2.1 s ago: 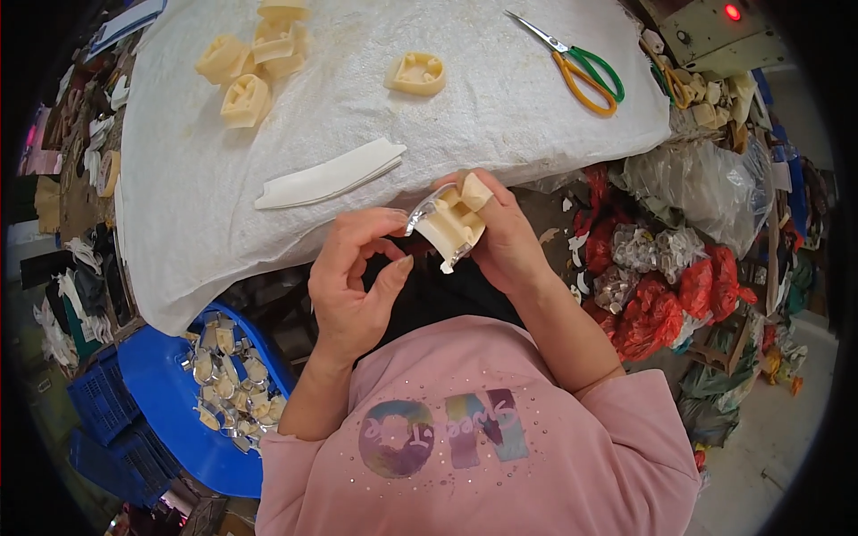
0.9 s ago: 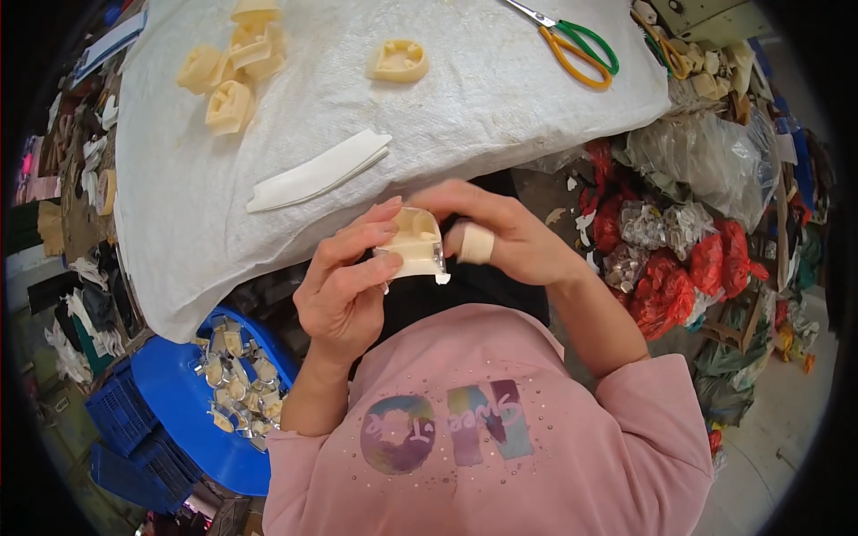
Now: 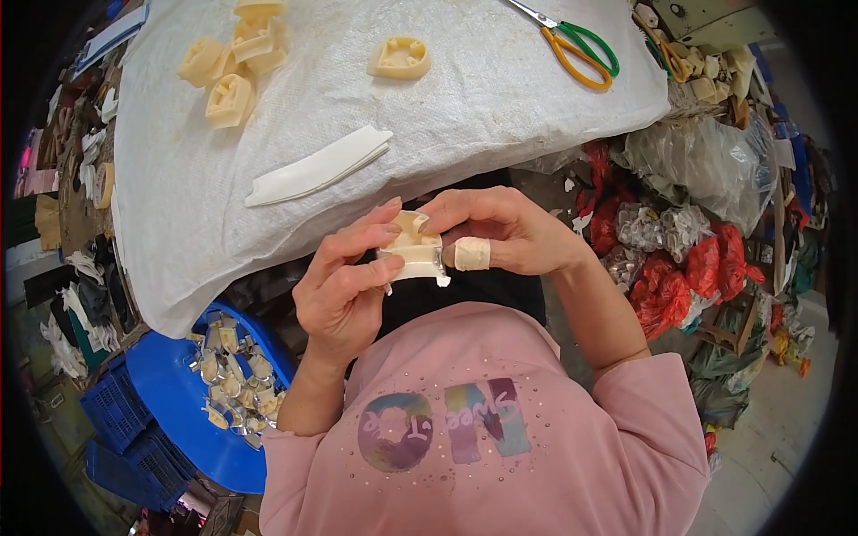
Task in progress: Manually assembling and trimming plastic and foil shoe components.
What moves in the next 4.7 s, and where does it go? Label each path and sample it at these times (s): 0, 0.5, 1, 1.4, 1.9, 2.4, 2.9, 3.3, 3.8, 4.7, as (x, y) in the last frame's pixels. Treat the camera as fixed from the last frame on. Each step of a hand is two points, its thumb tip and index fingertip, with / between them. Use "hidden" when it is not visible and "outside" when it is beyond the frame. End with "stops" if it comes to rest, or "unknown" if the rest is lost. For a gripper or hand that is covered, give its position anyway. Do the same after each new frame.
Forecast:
cream plastic shoe heel with silver foil: (414, 248) (409, 255) (402, 246) (400, 252) (217, 319) hidden hidden hidden hidden hidden
left hand: (401, 263)/(399, 265) (397, 268)/(392, 268) (385, 257)/(386, 257) (385, 262)/(386, 262) (226, 326)/(216, 308) (237, 328)/(224, 309) (315, 227)/(308, 208) (306, 302)/(293, 284) (263, 403)/(242, 388) (289, 222)/(287, 195)
right hand: (452, 257)/(427, 237) (439, 273)/(424, 246) (430, 260)/(424, 241) (426, 265)/(415, 247) (392, 172)/(369, 150) (341, 156)/(314, 142) (349, 154)/(330, 151) (349, 153)/(326, 152) (348, 155)/(323, 155) (344, 166)/(316, 148)

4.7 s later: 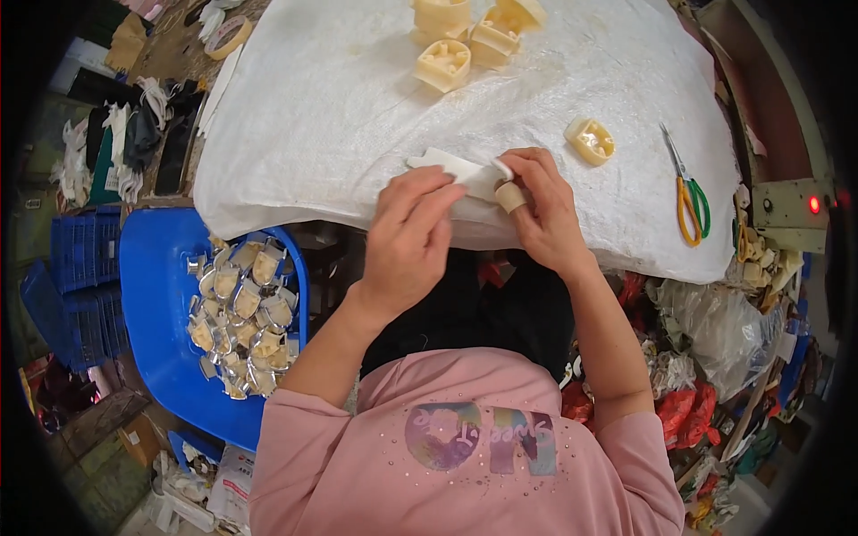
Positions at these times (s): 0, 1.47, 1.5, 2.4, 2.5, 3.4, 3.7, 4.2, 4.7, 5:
cream plastic shoe heel: (590, 141) (634, 206) (629, 216) (557, 265) (557, 266) (538, 256) (537, 250) (541, 279) (531, 293) (544, 281)
white-backed silver foil strip: (466, 172) (484, 201) (482, 203) (477, 236) (478, 239) (495, 247) (500, 244) (507, 271) (512, 265) (515, 260)
white-backed foil strip stack: (463, 180) (482, 178) (480, 180) (486, 185) stops
left hand: (442, 209)/(465, 189) (476, 186)/(505, 173) (477, 188)/(506, 174) (519, 240)/(550, 214) (521, 244)/(545, 214) (513, 246)/(520, 239) (524, 261)/(524, 231) (533, 282)/(539, 265) (551, 290)/(529, 284) (549, 311)/(543, 282)
right hand: (509, 194)/(499, 165) (625, 222)/(646, 189) (620, 231)/(646, 195) (563, 267)/(591, 254) (559, 268)/(588, 255) (550, 292)/(538, 272) (539, 280)/(530, 261) (548, 293)/(553, 273) (545, 309)/(536, 286) (551, 297)/(560, 271)

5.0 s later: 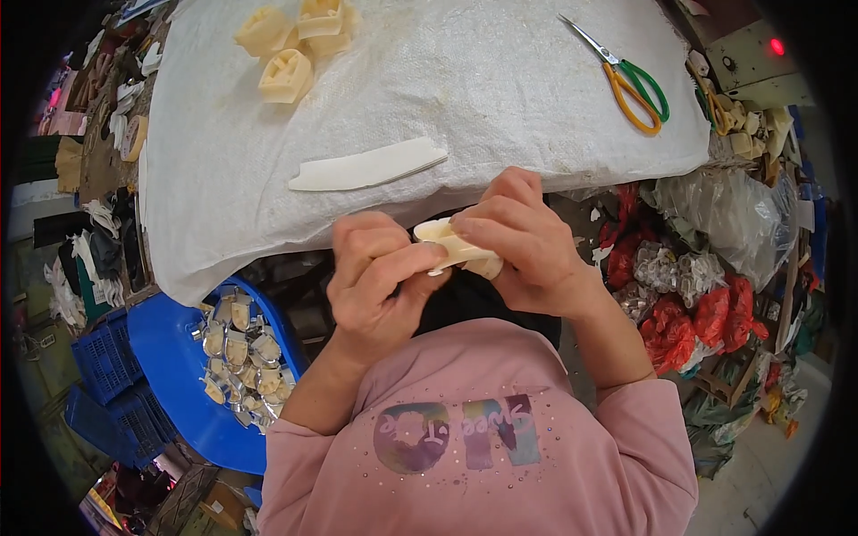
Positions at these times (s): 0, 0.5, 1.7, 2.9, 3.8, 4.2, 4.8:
cream plastic shoe heel: (449, 245) (414, 230) (465, 261) (470, 253) (464, 244) (449, 252) (444, 258)
white-backed silver foil strip: (429, 230) (444, 188) (487, 264) (468, 231) (464, 203) (448, 215) (439, 219)
left hand: (464, 277)/(438, 250) (408, 247)/(391, 251) (444, 283)/(436, 289) (460, 251)/(446, 239) (418, 244)/(441, 174) (416, 230)/(446, 185) (375, 222)/(455, 184)
right hand: (472, 259)/(449, 231) (500, 224)/(491, 204) (490, 280)/(456, 199) (471, 238)/(483, 226) (477, 277)/(473, 178) (456, 286)/(466, 184) (506, 213)/(445, 192)

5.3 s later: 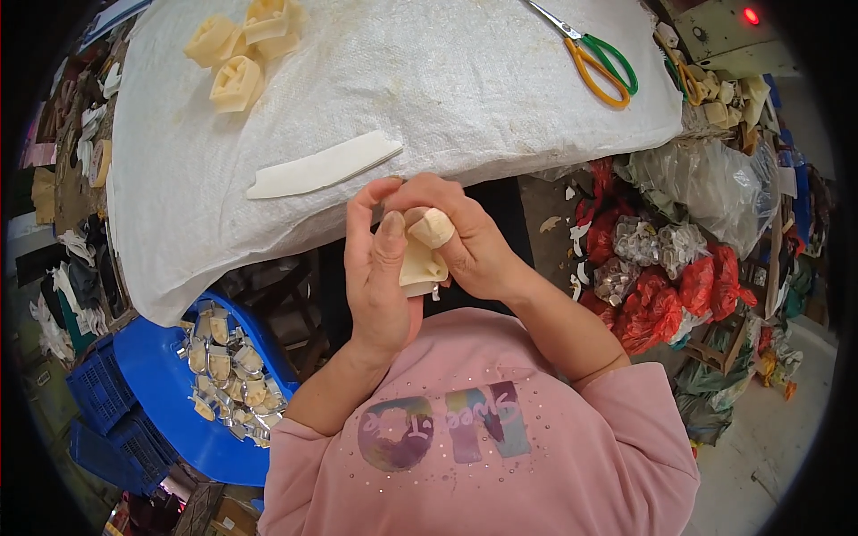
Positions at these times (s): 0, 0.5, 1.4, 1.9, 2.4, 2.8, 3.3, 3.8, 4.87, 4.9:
cream plastic shoe heel: (421, 255) (389, 238) (406, 216) (419, 242) (419, 231) (414, 217) (394, 206) (451, 220) (426, 187) (430, 183)
white-backed silver foil strip: (388, 206) (381, 198) (418, 233) (411, 211) (422, 187) (425, 174) (411, 170) (427, 216) (450, 182) (455, 178)
left hand: (384, 212)/(398, 174) (332, 212)/(375, 184) (439, 250)/(396, 187) (419, 260)/(415, 195) (431, 241)/(416, 181) (425, 228)/(404, 170) (423, 224)/(352, 143) (422, 252)/(404, 221) (408, 218)/(426, 210) (414, 212)/(433, 204)
right hand: (411, 229)/(389, 212) (421, 229)/(383, 182) (425, 216)/(419, 170) (426, 219)/(430, 209) (443, 192)/(417, 179) (450, 189)/(412, 165) (441, 199)/(421, 158) (465, 172)/(440, 179) (535, 156)/(528, 140) (554, 143)/(551, 128)

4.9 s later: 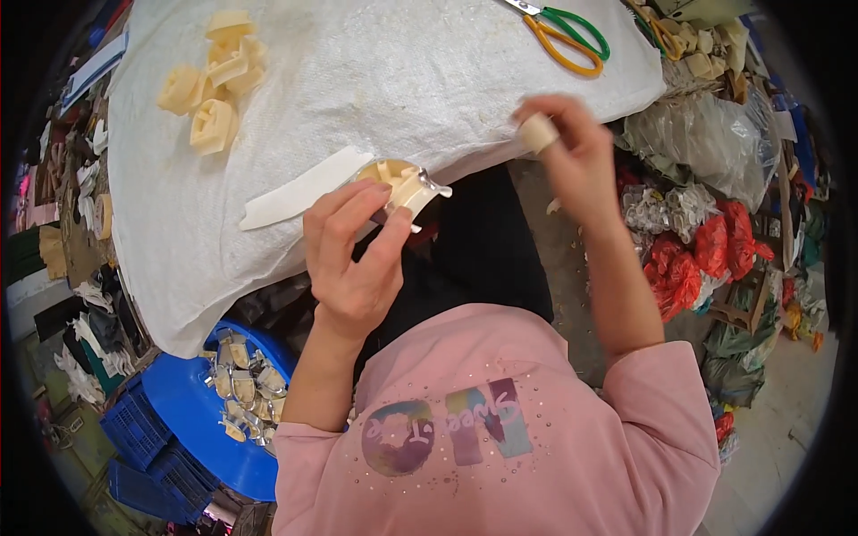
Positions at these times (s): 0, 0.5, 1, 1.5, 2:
cream plastic shoe heel: (401, 189) (443, 121) (447, 126) (442, 124) (438, 124)
white-backed silver foil strip: (425, 180) (420, 106) (448, 105) (442, 103) (437, 102)
scissors with green and orange handles: (544, 21) (541, 15) (586, 77) (552, 51) (527, 50)
left hand: (392, 220)/(404, 210) (454, 164)/(470, 148) (429, 156)/(433, 136) (428, 154)/(432, 135) (423, 155)/(426, 137)
right hand: (525, 125)/(521, 109) (542, 31)/outside (579, 84)/(572, 49) (550, 50)/(543, 17) (505, 59)/(506, 18)

